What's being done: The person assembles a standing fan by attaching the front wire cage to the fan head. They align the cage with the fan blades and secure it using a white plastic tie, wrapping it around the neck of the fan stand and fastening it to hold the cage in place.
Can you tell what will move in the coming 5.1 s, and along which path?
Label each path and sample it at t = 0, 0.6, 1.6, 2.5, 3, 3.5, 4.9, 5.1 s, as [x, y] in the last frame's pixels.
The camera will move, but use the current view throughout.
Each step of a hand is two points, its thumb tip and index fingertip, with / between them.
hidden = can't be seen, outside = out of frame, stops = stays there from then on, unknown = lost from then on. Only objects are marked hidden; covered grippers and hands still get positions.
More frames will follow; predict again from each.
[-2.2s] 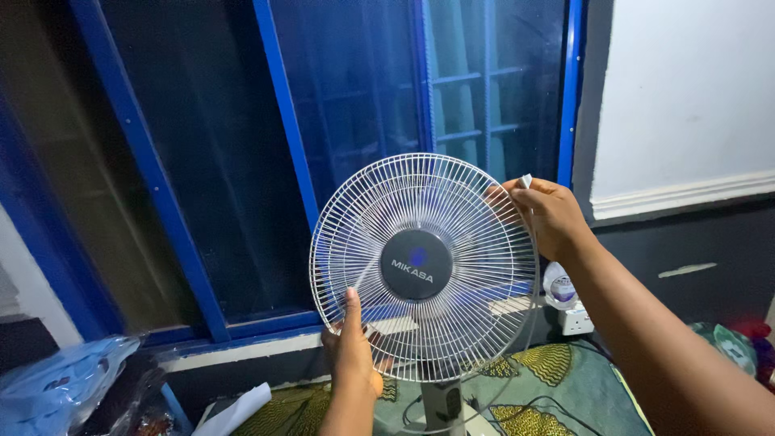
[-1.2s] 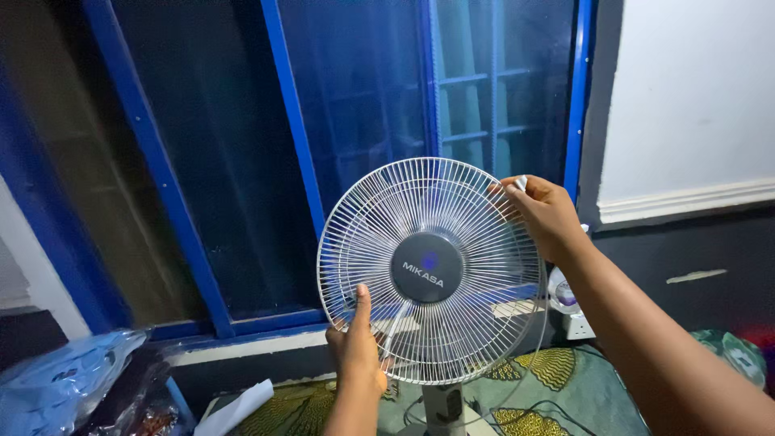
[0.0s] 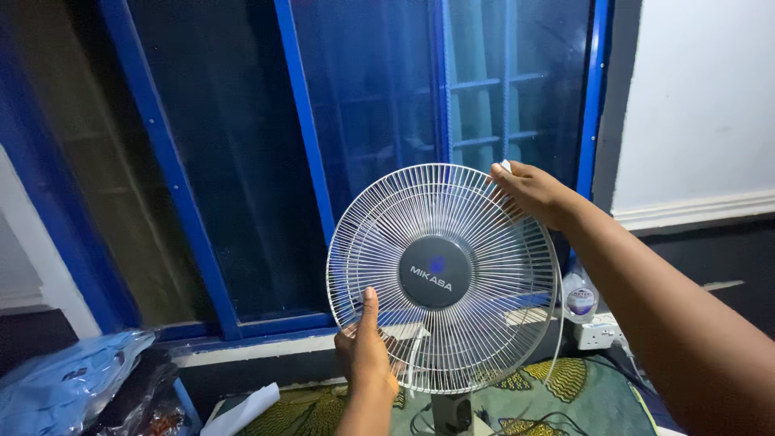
white plastic rim tie strip: [555, 361] [577, 372] [558, 362] [553, 366] [559, 370] [562, 371] [578, 380] [572, 382]
left hand: [369, 289]/[374, 330] [368, 290]/[359, 324] [293, 336]/[359, 309] [342, 292]/[351, 301] [376, 296]/[336, 307] [377, 297]/[342, 302] [377, 296]/[345, 300] [351, 299]/[338, 309]
right hand: [496, 164]/[488, 187] [469, 195]/[483, 195] [469, 193]/[477, 196] [498, 169]/[491, 186] [488, 170]/[490, 175] [494, 168]/[492, 176] [456, 197]/[491, 178] [453, 197]/[493, 184]

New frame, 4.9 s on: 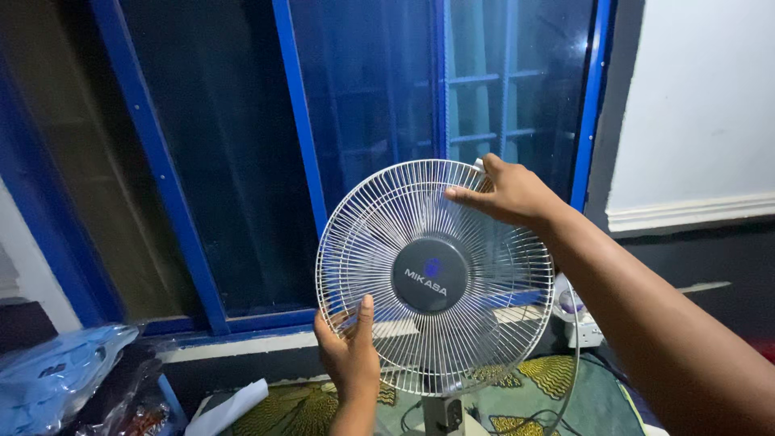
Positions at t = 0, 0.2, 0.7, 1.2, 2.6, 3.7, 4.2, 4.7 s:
white plastic rim tie strip: [572, 385] [566, 387] [551, 408] [557, 407] [461, 413] [453, 401] [511, 410] [474, 408]
left hand: [367, 297]/[334, 301] [340, 300]/[326, 309] [304, 356]/[261, 371] [350, 388]/[337, 400] [321, 230]/[331, 238] [355, 185]/[348, 189] [317, 227]/[321, 244] [358, 215]/[340, 200]
right hand: [450, 196]/[486, 176] [448, 195]/[488, 182] [445, 190]/[485, 173] [451, 194]/[488, 185] [453, 195]/[489, 186] [455, 189]/[484, 184] [456, 188]/[486, 186] [470, 178]/[483, 188]

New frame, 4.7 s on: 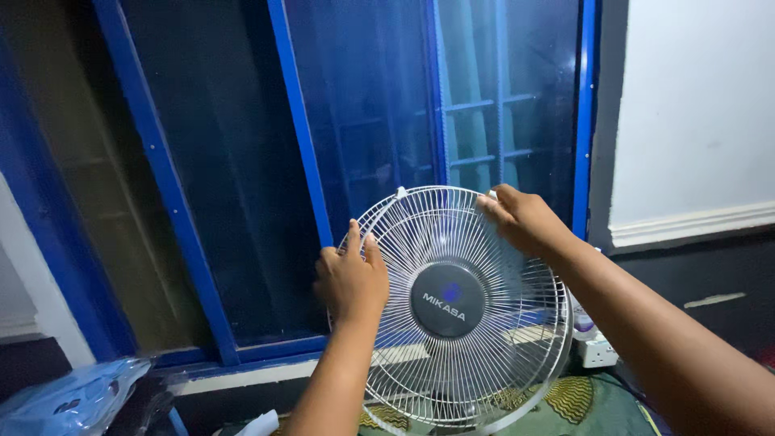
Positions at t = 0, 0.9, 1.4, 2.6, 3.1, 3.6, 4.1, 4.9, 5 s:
white plastic rim tie strip: [494, 426] outside outside [459, 432] [454, 433] [447, 433] outside [444, 429] [442, 425]
left hand: [372, 237]/[354, 223] [368, 236]/[360, 233] [362, 234]/[356, 231] [336, 231]/[340, 247] [340, 230]/[341, 246] [365, 220]/[356, 218] [374, 222]/[366, 211] stops
right hand: [478, 197]/[491, 206] [516, 203]/[536, 223] [515, 226]/[544, 243] [498, 207]/[533, 228] [495, 209]/[528, 230] [502, 206]/[530, 229] [528, 232]/[564, 256] [523, 180]/[515, 179] [509, 177]/[499, 184]

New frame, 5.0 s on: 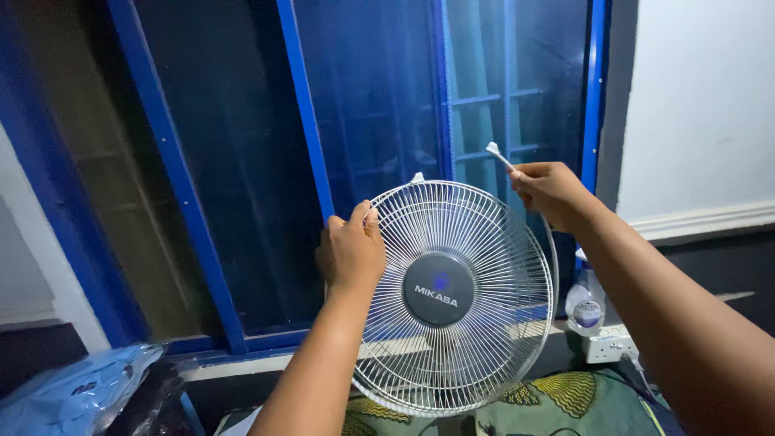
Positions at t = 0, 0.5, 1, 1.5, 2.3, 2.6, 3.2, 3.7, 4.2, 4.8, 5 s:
white plastic rim tie strip: [438, 413] [447, 409] [451, 411] [446, 409] [448, 410] [448, 410] [448, 413] [402, 180] [396, 175] [395, 183] [396, 183]
left hand: [374, 214]/[365, 205] [372, 213]/[364, 206] [372, 213]/[364, 205] [370, 212]/[363, 207] [380, 199]/[371, 200] [388, 195]/[375, 196] [386, 198]/[371, 194] stops
right hand: [510, 171]/[500, 178] [487, 186]/[486, 185] [488, 187]/[485, 180] [475, 186]/[471, 180] [470, 186]/[469, 181] [485, 185]/[479, 184] [480, 184]/[471, 183] [478, 182]/[470, 180] [475, 183]/[468, 177] [471, 176]/[464, 180] [472, 177]/[467, 181]

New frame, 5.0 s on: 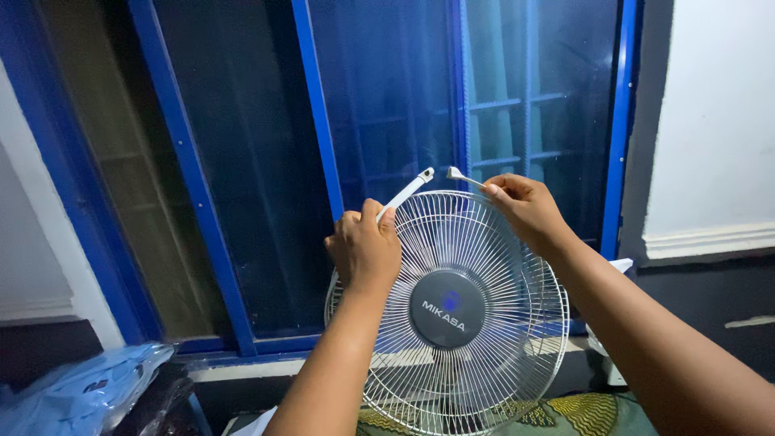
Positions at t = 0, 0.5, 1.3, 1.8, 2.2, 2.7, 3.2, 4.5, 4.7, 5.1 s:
white wire front fan cage with Mikasa badge: [448, 308] [444, 309] [444, 313] [443, 328] [449, 344] [461, 360] [466, 368] [480, 378] [480, 383] [484, 392]
white plastic rim tie strip: [407, 191] [402, 189] [475, 433] [480, 423] outside outside outside stops
left hand: [391, 210]/[379, 213] [386, 206]/[375, 218] [374, 210]/[367, 223] [353, 226]/[349, 239] [336, 274]/[337, 286] [347, 292]/[341, 306] [352, 304]/[348, 301] [378, 329]/[364, 318] [379, 338]/[363, 324] [380, 350]/[362, 333]
right hand: [486, 188]/[481, 192] [507, 203]/[513, 196] [540, 253]/[572, 256] [558, 271]/[568, 288] [574, 290]/[561, 330] [586, 315]/[569, 360] [594, 327]/[583, 349] [618, 345]/[591, 353] [618, 353]/[591, 359] [629, 364]/[585, 356]

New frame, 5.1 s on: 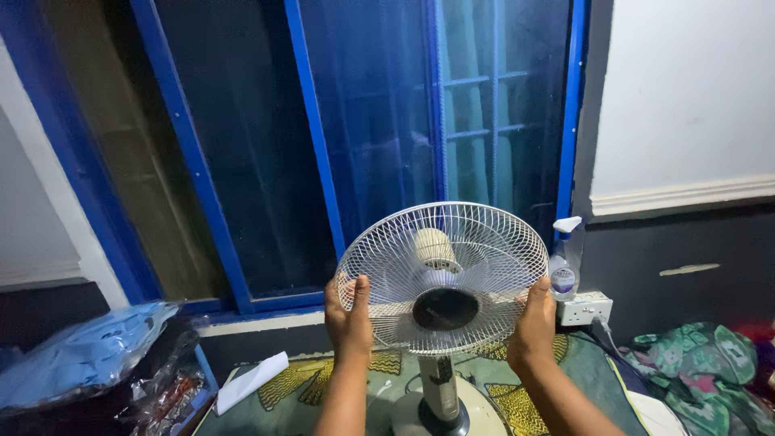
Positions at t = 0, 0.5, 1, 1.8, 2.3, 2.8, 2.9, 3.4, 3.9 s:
white wire front fan cage with Mikasa badge: [444, 308] [452, 311] [445, 297] [420, 256] [417, 249] [426, 255] stops
left hand: [364, 276]/[349, 271] [388, 297]/[357, 277] [384, 282]/[359, 273] [363, 236]/[343, 252] [360, 246]/[340, 249] [369, 258]/[341, 261] [370, 258]/[340, 263] [385, 275]/[343, 259] [386, 275]/[350, 265]
right hand: [550, 281]/[523, 282] [555, 279]/[530, 280] [541, 261]/[524, 282] [491, 246]/[493, 242] [488, 236]/[493, 231] [494, 227]/[498, 217] [493, 222]/[496, 213] [489, 217]/[504, 208] [488, 215]/[513, 205]

